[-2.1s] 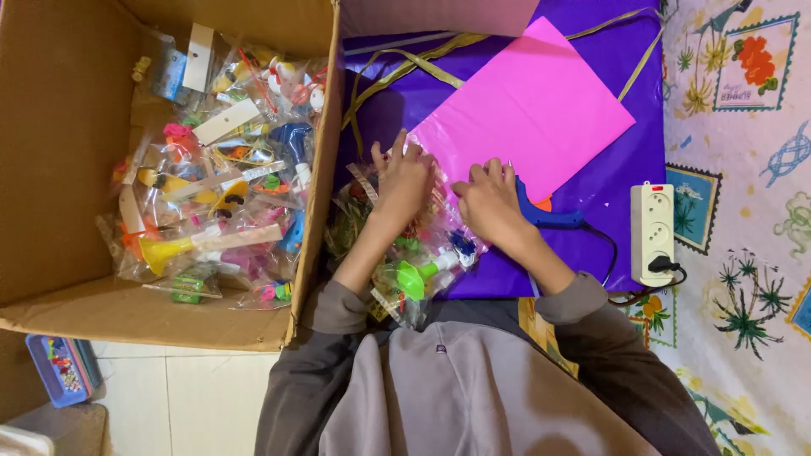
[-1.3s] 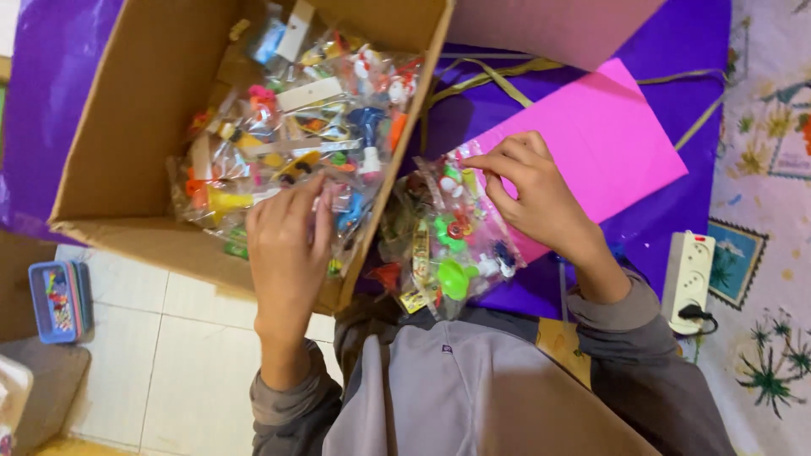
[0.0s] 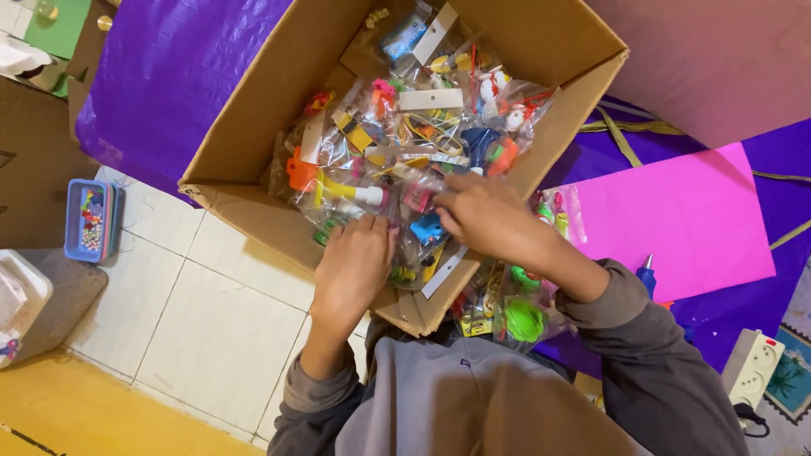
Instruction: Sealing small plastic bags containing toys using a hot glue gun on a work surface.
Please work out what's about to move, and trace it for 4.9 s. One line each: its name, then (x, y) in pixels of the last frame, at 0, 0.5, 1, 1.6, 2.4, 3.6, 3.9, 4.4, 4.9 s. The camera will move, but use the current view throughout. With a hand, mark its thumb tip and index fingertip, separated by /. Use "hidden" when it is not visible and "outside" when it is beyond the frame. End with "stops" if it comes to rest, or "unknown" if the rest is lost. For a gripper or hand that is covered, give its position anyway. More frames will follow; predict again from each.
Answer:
clear bag with pink rectangular toy: (419, 195) (440, 202) (493, 235) (546, 265) (559, 264) (549, 256) (549, 255) (564, 252) (560, 247)
left hand: (395, 233)/(383, 232) (407, 228)/(391, 213) (516, 276)/(472, 183) (586, 312)/(573, 240) (585, 292)/(567, 233) (546, 258)/(555, 232) (550, 256)/(558, 229) (595, 251)/(597, 232) (582, 248)/(568, 234)
right hand: (442, 216)/(438, 210) (469, 200)/(485, 191) (556, 228)/(584, 232) (639, 259)/(648, 225) (601, 267)/(611, 245) (594, 257)/(587, 241) (589, 260)/(585, 244) stops

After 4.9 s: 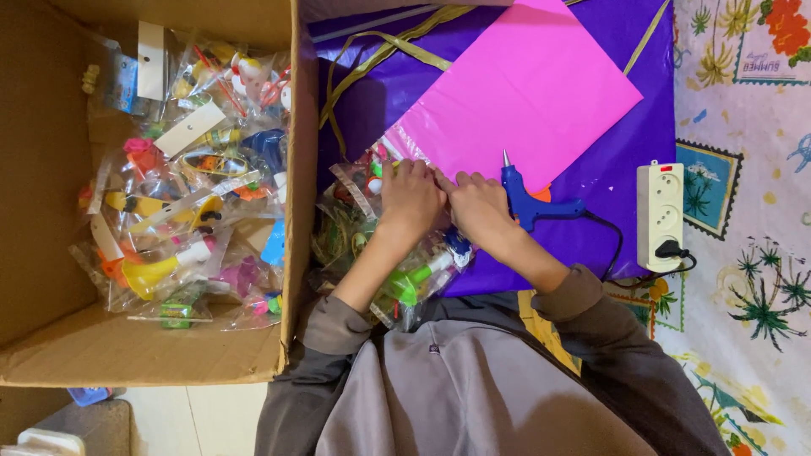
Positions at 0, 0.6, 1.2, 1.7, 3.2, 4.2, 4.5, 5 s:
blue hot glue gun: (522, 201) (522, 201) (524, 203) (523, 201) (490, 163) (480, 179) (468, 182) (464, 181)
left hand: (439, 188)/(428, 179) (440, 189)/(427, 177) (438, 189)/(427, 178) (442, 192)/(427, 179) (465, 227)/(430, 173) (450, 226)/(427, 179) (447, 233)/(424, 184) (449, 233)/(424, 184)
right hand: (453, 203)/(443, 184) (458, 201)/(443, 180) (555, 223)/(536, 185) (544, 227)/(528, 190) (461, 180)/(459, 185) (483, 202)/(482, 181) (474, 199)/(471, 181) (470, 199)/(467, 181)

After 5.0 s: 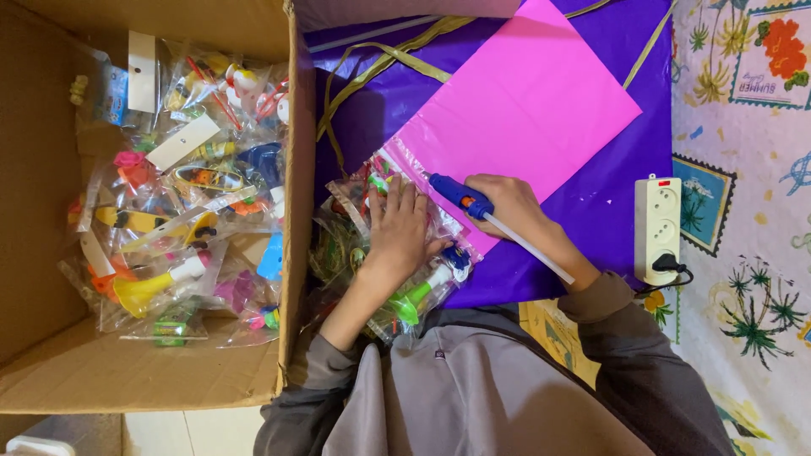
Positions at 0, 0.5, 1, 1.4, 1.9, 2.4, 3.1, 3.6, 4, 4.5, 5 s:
blue hot glue gun: (463, 198) (465, 202) (465, 201) (466, 201) (467, 202) (481, 201) (470, 187) (461, 193) (465, 191) (484, 191) (491, 204)
left hand: (447, 247)/(422, 198) (446, 246)/(423, 198) (445, 245)/(423, 198) (444, 246)/(423, 199) (442, 245)/(423, 199) (446, 245)/(425, 190) (447, 233)/(430, 179) (446, 232)/(427, 182) (443, 231)/(426, 189) (445, 235)/(426, 188) (452, 237)/(426, 187)
right hand: (468, 212)/(465, 195) (475, 215)/(473, 204) (474, 213)/(477, 208) (476, 217)/(481, 207) (479, 222)/(488, 215) (484, 226)/(483, 210) (459, 216)/(462, 202) (462, 223)/(466, 204) (461, 221)/(470, 203) (468, 212)/(469, 201) (474, 222)/(472, 211)

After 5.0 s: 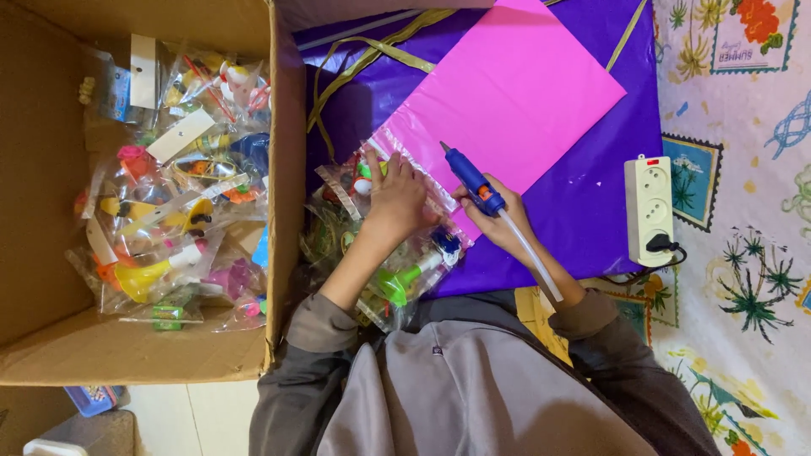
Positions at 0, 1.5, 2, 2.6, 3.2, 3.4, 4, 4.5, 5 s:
clear bag with pink rectangular toy: (433, 196) (411, 203) (409, 201) (410, 202) (411, 203) (411, 204) (437, 200) (444, 200) (445, 201)
blue hot glue gun: (475, 184) (464, 196) (457, 192) (460, 194) (461, 196) (462, 197) (487, 186) (503, 186) (512, 185)
left hand: (441, 221)/(415, 174) (419, 168)/(409, 176) (420, 165)/(410, 176) (421, 167)/(411, 178) (422, 170)/(410, 178) (421, 170)/(409, 179) (442, 205)/(419, 176) (441, 202)/(428, 180) (441, 212)/(427, 182)
right hand: (459, 202)/(457, 191) (460, 214)/(470, 204) (454, 212)/(463, 199) (458, 211)/(473, 210) (462, 211)/(477, 213) (462, 211)/(477, 215) (475, 203)/(495, 207) (495, 206)/(511, 211) (501, 200)/(509, 209)

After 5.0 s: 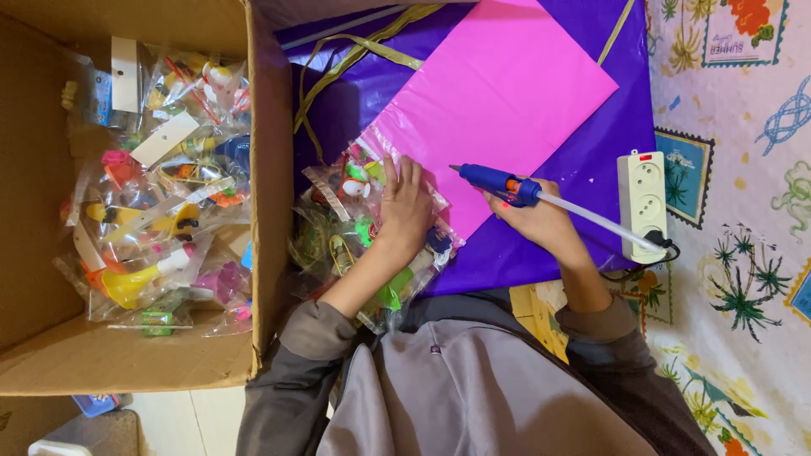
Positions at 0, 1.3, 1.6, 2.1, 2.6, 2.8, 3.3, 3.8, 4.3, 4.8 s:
clear bag with pink rectangular toy: (436, 200) (418, 205) (416, 205) (416, 205) (417, 206) (417, 206) (419, 208) (431, 205) (437, 204) (389, 208)
blue hot glue gun: (501, 184) (473, 204) (462, 201) (460, 200) (461, 202) (460, 202) (461, 201) (493, 203) (497, 202) (505, 210)
left hand: (431, 211)/(417, 181) (416, 177)/(411, 177) (415, 178)/(411, 178) (419, 175)/(413, 177) (419, 179)/(413, 179) (419, 180)/(413, 178) (421, 178)/(413, 179) (431, 203)/(419, 186) (427, 208)/(419, 187) (429, 203)/(429, 195)
right hand: (490, 199)/(498, 208) (468, 219)/(476, 215) (459, 215)/(469, 209) (458, 215)/(467, 211) (460, 217)/(477, 222) (459, 219)/(476, 223) (460, 217)/(474, 223) (492, 217)/(502, 220) (489, 213)/(496, 218) (496, 221)/(501, 225)

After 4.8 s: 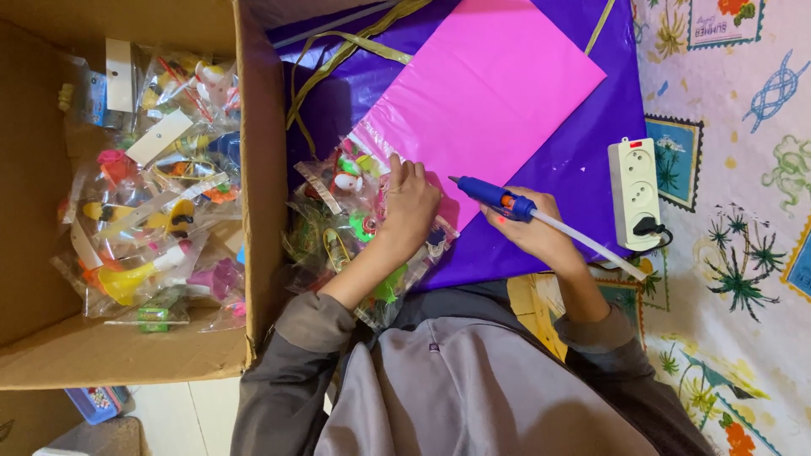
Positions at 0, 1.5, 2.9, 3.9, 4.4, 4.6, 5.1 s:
clear bag with pink rectangular toy: (383, 203) (422, 191) (425, 196) (438, 200) (437, 203) (434, 198) (429, 193)
blue hot glue gun: (497, 199) (458, 199) (458, 199) (492, 200) (491, 207) (484, 215) (469, 208)
right hand: (487, 210)/(493, 214) (454, 215)/(468, 211) (461, 220)/(471, 211) (488, 207)/(501, 215) (484, 219)/(497, 221) (478, 225)/(490, 225) (463, 220)/(476, 219)

